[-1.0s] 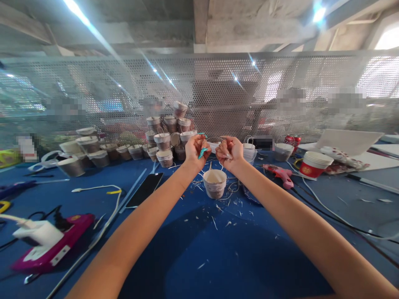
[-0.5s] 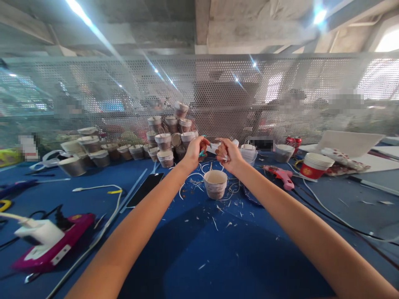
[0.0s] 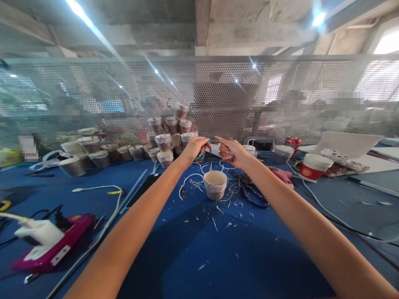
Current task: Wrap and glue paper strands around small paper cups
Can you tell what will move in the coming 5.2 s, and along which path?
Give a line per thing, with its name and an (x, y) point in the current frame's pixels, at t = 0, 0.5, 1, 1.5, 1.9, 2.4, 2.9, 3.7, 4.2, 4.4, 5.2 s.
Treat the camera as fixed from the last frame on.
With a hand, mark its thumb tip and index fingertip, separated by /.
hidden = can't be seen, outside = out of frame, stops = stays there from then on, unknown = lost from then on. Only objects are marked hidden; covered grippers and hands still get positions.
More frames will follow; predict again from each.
left hand: (209, 140)/(208, 146) (207, 136)/(204, 146) (200, 134)/(205, 145) (196, 136)/(202, 145) (200, 136)/(206, 146) (209, 136)/(211, 146) (209, 136)/(208, 150) (208, 135)/(208, 147) (210, 144)/(210, 152) (211, 146)/(211, 154) (214, 151)/(213, 160)
right hand: (217, 136)/(229, 148) (218, 132)/(225, 146) (226, 130)/(230, 147) (228, 138)/(230, 151) (226, 137)/(229, 151) (219, 130)/(225, 149) (221, 130)/(225, 149) (220, 131)/(221, 148) (218, 143)/(219, 155) (219, 145)/(221, 158) (223, 154)/(223, 166)

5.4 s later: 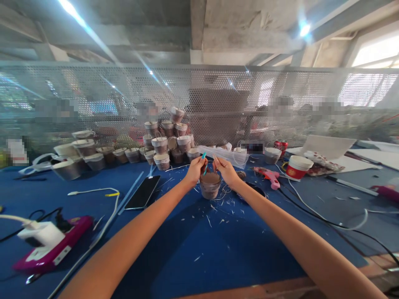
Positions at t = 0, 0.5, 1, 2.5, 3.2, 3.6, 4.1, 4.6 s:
twine-wrapped paper cup: (210, 185) (210, 185) (210, 185) (203, 182) (205, 184) (206, 185) (204, 187) (204, 189)
pink hot glue gun: (269, 175) (269, 175) (269, 175) (260, 170) (240, 169) (231, 181) (228, 183) (227, 184)
left hand: (207, 155)/(206, 164) (207, 159)/(205, 169) (204, 159)/(207, 164) (197, 191)/(205, 171) (211, 206)/(210, 175) (213, 202)/(210, 175) (212, 201)/(214, 176) (210, 200)/(214, 176)
right hand: (213, 158)/(215, 170) (212, 161)/(215, 173) (223, 165)/(217, 164) (259, 165)/(269, 170) (241, 178)/(247, 175) (233, 189)/(238, 185) (232, 192)/(233, 180) (234, 193)/(232, 177)

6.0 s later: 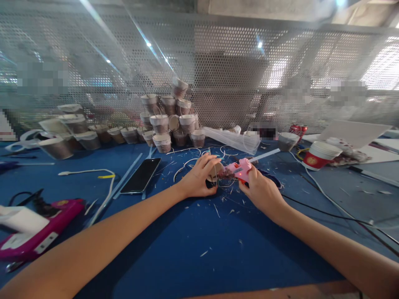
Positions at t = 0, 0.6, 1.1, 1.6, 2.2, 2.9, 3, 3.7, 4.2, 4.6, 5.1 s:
pink hot glue gun: (239, 169) (240, 169) (240, 169) (240, 169) (241, 168) (267, 154) (275, 153) (276, 169) stops
left hand: (216, 185)/(224, 161) (216, 185)/(223, 161) (216, 185)/(223, 161) (216, 185)/(223, 161) (218, 184)/(223, 162) (220, 187)/(222, 160) (222, 188)/(224, 159) (221, 193)/(220, 157) stops
right hand: (243, 179)/(245, 164) (248, 179)/(244, 163) (245, 179)/(245, 163) (249, 179)/(245, 162) (247, 178)/(247, 162) (265, 164)/(274, 158) (272, 162)/(281, 158) (230, 189)/(239, 188) (224, 185)/(231, 193) (225, 180)/(231, 189) (227, 179)/(233, 189)

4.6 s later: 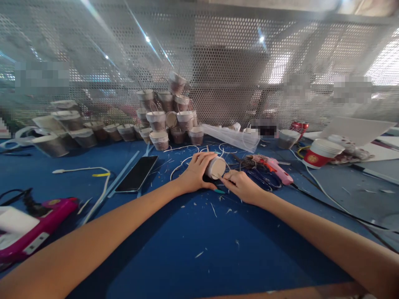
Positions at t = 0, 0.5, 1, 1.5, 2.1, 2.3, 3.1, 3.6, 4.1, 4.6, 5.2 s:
pink hot glue gun: (274, 168) (274, 168) (274, 168) (274, 168) (274, 168) (277, 164) (285, 150) (290, 143) (256, 151) (242, 160) (240, 160)
left hand: (217, 192)/(218, 156) (217, 193)/(218, 156) (218, 193)/(218, 156) (218, 190)/(218, 157) (218, 186)/(219, 157) stops
right hand: (222, 179)/(228, 188) (224, 178)/(230, 188) (223, 179)/(233, 186) (222, 182)/(231, 188) (223, 185)/(231, 187) (245, 162)/(251, 162) unknown

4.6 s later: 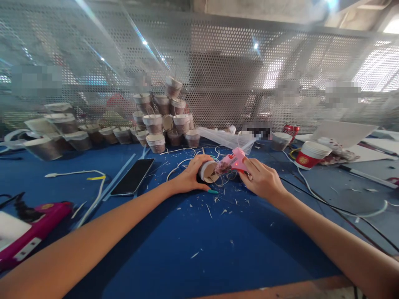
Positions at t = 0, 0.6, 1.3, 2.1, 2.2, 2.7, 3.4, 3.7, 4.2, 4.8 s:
twine-wrapped paper cup: (209, 172) (209, 172) (209, 172) (209, 172) (209, 172) (210, 171) (210, 171) (207, 167) (207, 164) (209, 170)
pink hot glue gun: (236, 162) (234, 162) (236, 161) (239, 160) (244, 156) (274, 163) (279, 165) (281, 166) (288, 169) (288, 169)
ball of brown twine: (243, 165) (243, 165) (243, 165) (243, 165) (243, 165) (243, 165) (248, 155) (233, 140) (207, 148) (207, 148)
left hand: (211, 192)/(215, 160) (211, 192)/(215, 160) (211, 192)/(214, 160) (211, 192)/(215, 161) (211, 189)/(215, 160) (210, 178)/(214, 160) (210, 186)/(213, 160) (209, 182)/(209, 156) (206, 171)/(207, 154) (210, 189)/(212, 159)
right hand: (244, 171)/(238, 161) (246, 171)/(237, 162) (239, 170)/(243, 159) (243, 168)/(246, 156) (248, 164)/(251, 152) (276, 164)/(287, 161) (247, 162)/(251, 154) (234, 148)/(238, 137) (215, 181)/(216, 153) (224, 170)/(218, 161)

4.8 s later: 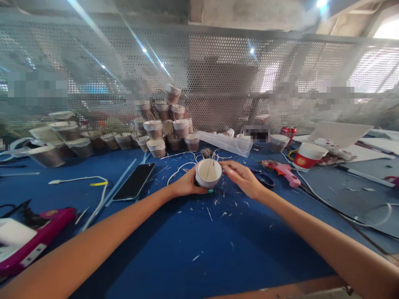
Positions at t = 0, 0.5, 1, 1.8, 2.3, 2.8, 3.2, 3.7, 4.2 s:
twine-wrapped paper cup: (208, 174) (212, 179) (213, 182) (202, 169) (211, 169) (206, 169) stops
left hand: (210, 193)/(212, 163) (207, 197)/(214, 167) (205, 199)/(216, 171) (186, 165)/(203, 173) (197, 164)/(209, 163) (196, 159)/(206, 159) (196, 158)/(208, 163) (196, 161)/(205, 160) (196, 160)/(206, 158)
right hand: (223, 174)/(217, 164) (227, 168)/(224, 166) (228, 170)/(231, 171) (213, 193)/(216, 161) (210, 186)/(221, 160) (212, 186)/(218, 190) (214, 186)/(213, 192) (211, 189)/(214, 192) (207, 198)/(216, 194)

